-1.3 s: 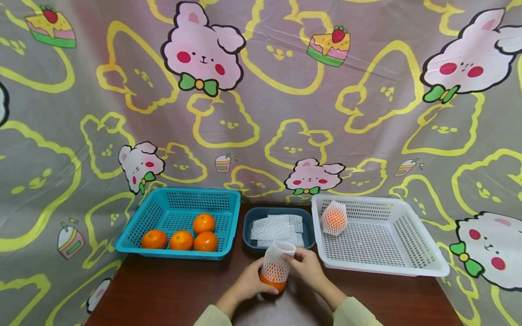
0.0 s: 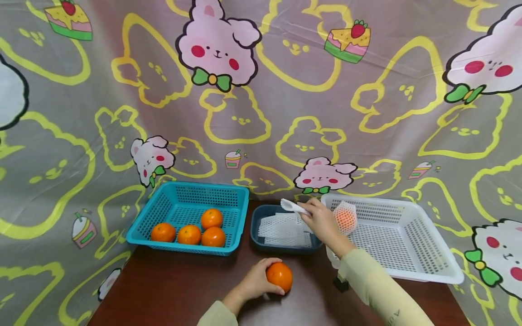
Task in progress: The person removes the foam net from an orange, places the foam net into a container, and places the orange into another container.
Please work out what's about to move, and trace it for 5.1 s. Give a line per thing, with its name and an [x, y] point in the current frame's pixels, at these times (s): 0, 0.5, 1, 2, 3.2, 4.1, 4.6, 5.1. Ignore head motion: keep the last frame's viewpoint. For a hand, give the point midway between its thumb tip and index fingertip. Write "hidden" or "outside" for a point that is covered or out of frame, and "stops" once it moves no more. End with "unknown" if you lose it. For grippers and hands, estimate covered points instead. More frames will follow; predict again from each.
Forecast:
orange: [279, 277] [280, 277] [279, 278] [279, 277] [243, 270] [208, 238] [191, 225] [186, 218]
white foam net: [294, 209] [288, 212] [289, 221] [292, 221] [288, 219] [295, 223] stops
left hand: [283, 278] [284, 278] [284, 278] [284, 276] [247, 266] [206, 232] [191, 218] [183, 209]
right hand: [298, 209] [294, 209] [278, 229] [282, 229] [286, 222] [269, 223] [247, 229] [243, 230]

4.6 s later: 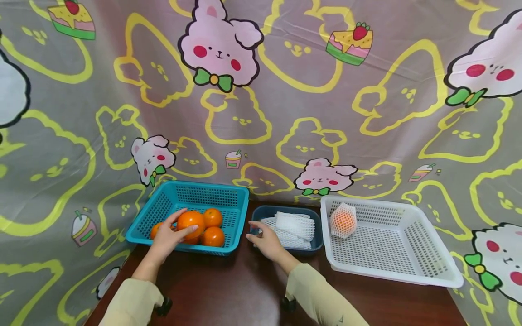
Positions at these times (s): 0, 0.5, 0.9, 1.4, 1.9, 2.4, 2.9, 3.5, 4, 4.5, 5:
orange: [191, 225] [185, 217] [184, 214] [186, 213] [189, 211] [191, 211] [191, 215] [190, 215] [186, 218] stops
left hand: [190, 217] [183, 208] [184, 206] [187, 206] [189, 206] [187, 209] [185, 214] [184, 215] [184, 214] [182, 215] [190, 206]

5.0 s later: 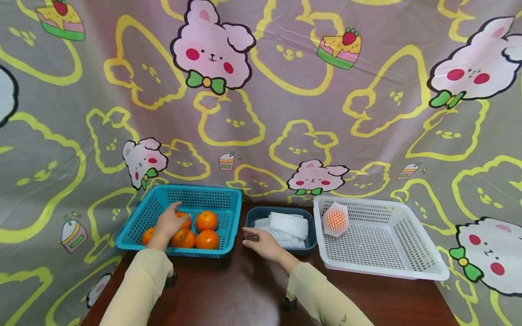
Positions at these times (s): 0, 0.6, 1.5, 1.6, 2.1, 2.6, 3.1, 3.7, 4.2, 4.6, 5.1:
left hand: [183, 209] [205, 204] [258, 220] [264, 221] [300, 233] [321, 244] stops
right hand: [242, 236] [271, 223] [317, 222] [323, 221] [341, 215] [348, 215] [343, 220] [341, 225] stops

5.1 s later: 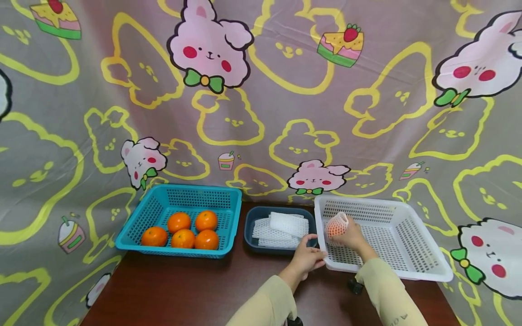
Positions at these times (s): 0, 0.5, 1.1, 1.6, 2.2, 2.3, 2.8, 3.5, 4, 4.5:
orange: [336, 228] [340, 235] [345, 233] [343, 229] [328, 235] [326, 237] [305, 254] [287, 272] [281, 275] [277, 277]
white foam net: [337, 225] [340, 232] [347, 230] [344, 227] [329, 232] [327, 234] [306, 252] [288, 270] [283, 273] [279, 275]
left hand: [323, 245] [322, 245] [322, 246] [317, 246] [300, 251] [297, 253] [285, 265] [274, 271] [270, 272] [271, 277]
right hand: [340, 228] [340, 236] [344, 234] [340, 228] [326, 231] [323, 234] [303, 249] [284, 268] [279, 272] [277, 274]

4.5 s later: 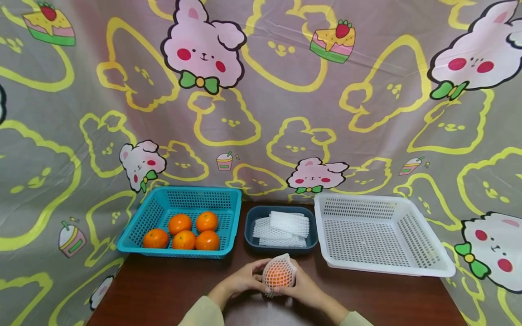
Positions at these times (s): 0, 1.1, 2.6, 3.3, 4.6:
orange: [277, 276] [273, 281] [269, 285] stops

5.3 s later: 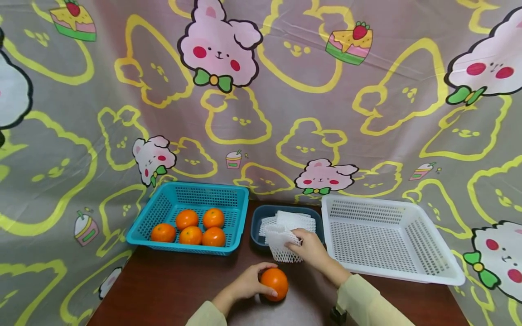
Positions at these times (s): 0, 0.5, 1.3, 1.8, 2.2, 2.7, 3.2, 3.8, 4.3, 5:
orange: [274, 283] [274, 284] [274, 285] [275, 288] [274, 289] [270, 286] [269, 284] [261, 282] [252, 276] [234, 258]
white foam net: [283, 244] [289, 209] [275, 226] stops
left hand: [277, 281] [277, 281] [278, 282] [276, 286] [277, 290] [273, 288] [271, 286] [263, 281] [254, 276] [234, 254]
right hand: [285, 242] [297, 214] [274, 230] [277, 237] [278, 238] [278, 237] [279, 237] [282, 238] [281, 234] [267, 228]

